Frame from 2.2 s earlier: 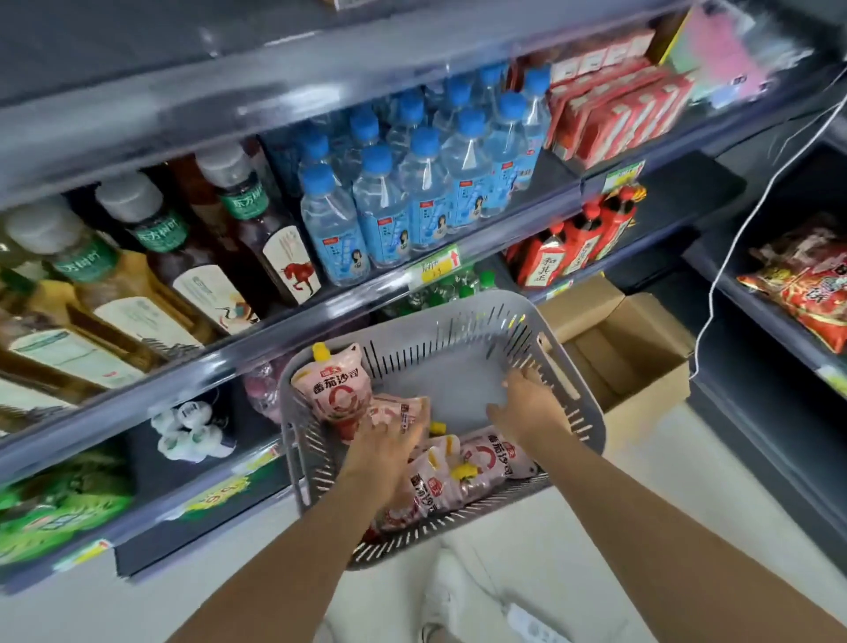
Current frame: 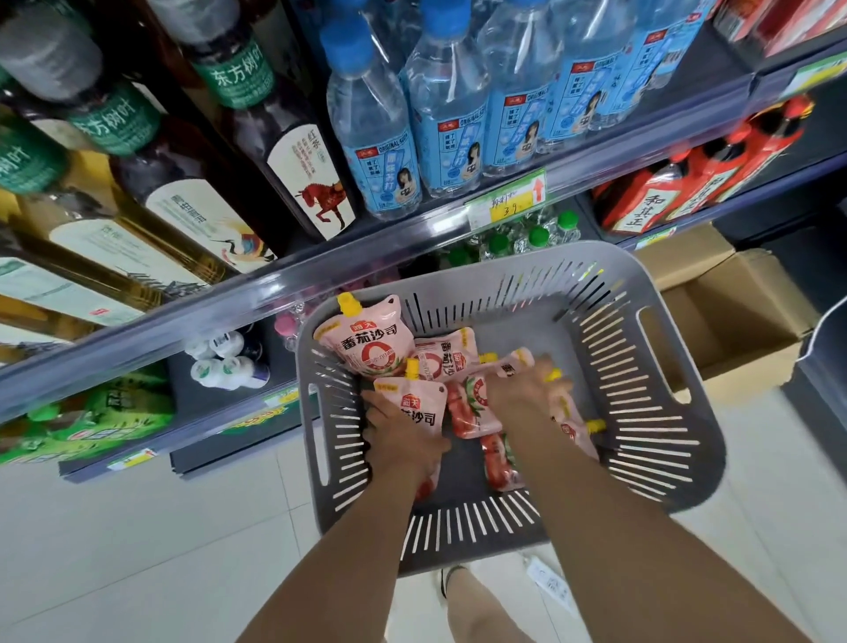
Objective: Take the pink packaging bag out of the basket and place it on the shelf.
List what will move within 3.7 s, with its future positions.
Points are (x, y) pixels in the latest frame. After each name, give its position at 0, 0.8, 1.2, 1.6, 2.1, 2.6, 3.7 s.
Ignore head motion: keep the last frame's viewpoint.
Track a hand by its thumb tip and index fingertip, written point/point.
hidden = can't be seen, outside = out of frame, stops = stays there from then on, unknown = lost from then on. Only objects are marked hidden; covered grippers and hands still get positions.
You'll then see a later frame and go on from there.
pink ketchup pouch with yellow cap: (412, 427) (427, 411) (409, 402) (308, 407) hidden hidden hidden
pink ketchup pouch with yellow cap: (484, 396) (491, 392) (496, 389) (538, 378) hidden hidden hidden
left hand: (451, 439)/(361, 389) (472, 424)/(385, 374) (459, 420)/(377, 350) (417, 423)/(329, 281) unknown

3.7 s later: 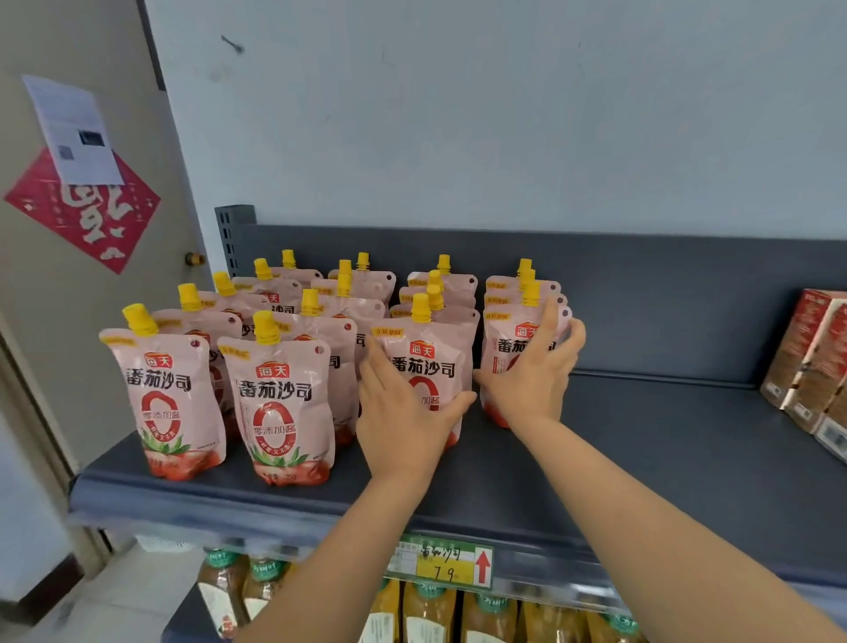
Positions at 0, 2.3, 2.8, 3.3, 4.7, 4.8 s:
pink ketchup pouch with yellow cap: (422, 377) hidden hidden hidden (441, 380) (441, 380)
pink ketchup pouch with yellow cap: (521, 358) hidden hidden hidden (504, 348) (504, 348)
left hand: (474, 388)/(368, 330) outside outside outside outside outside
right hand: (475, 365)/(554, 296) outside unknown

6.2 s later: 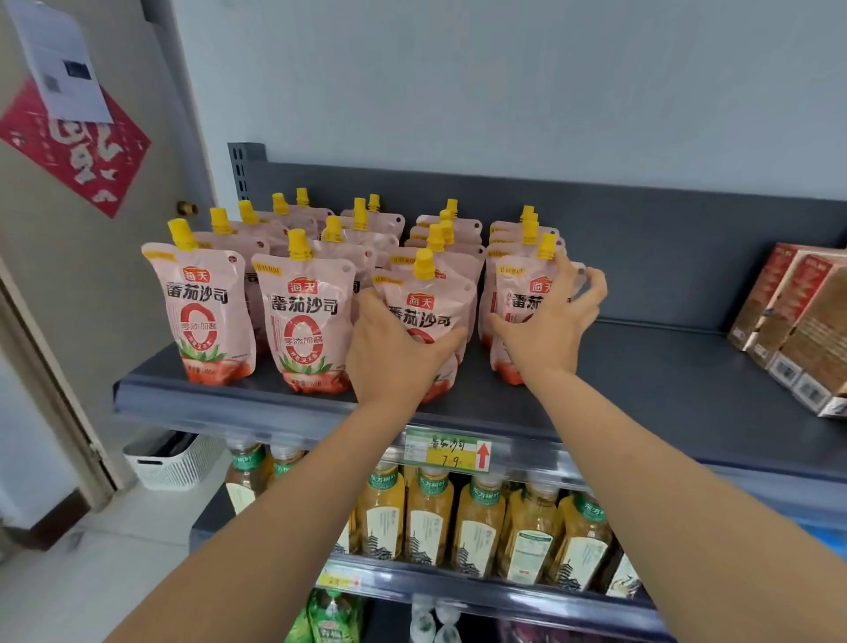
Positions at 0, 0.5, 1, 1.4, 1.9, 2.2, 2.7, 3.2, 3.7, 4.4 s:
pink ketchup pouch with yellow cap: outside outside outside outside outside outside outside outside (701, 552) (541, 341)
left hand: (465, 325)/(388, 299) (478, 329)/(390, 295) (478, 368)/(371, 303) (678, 551)/(598, 411) outside outside outside outside/(790, 597) (670, 478)/(637, 414) (522, 351)/(508, 300)
right hand: (494, 309)/(559, 251) (488, 311)/(563, 258) (542, 347)/(610, 286) (775, 542)/outside outside outside outside outside (691, 544)/(684, 502) (539, 343)/(548, 325)

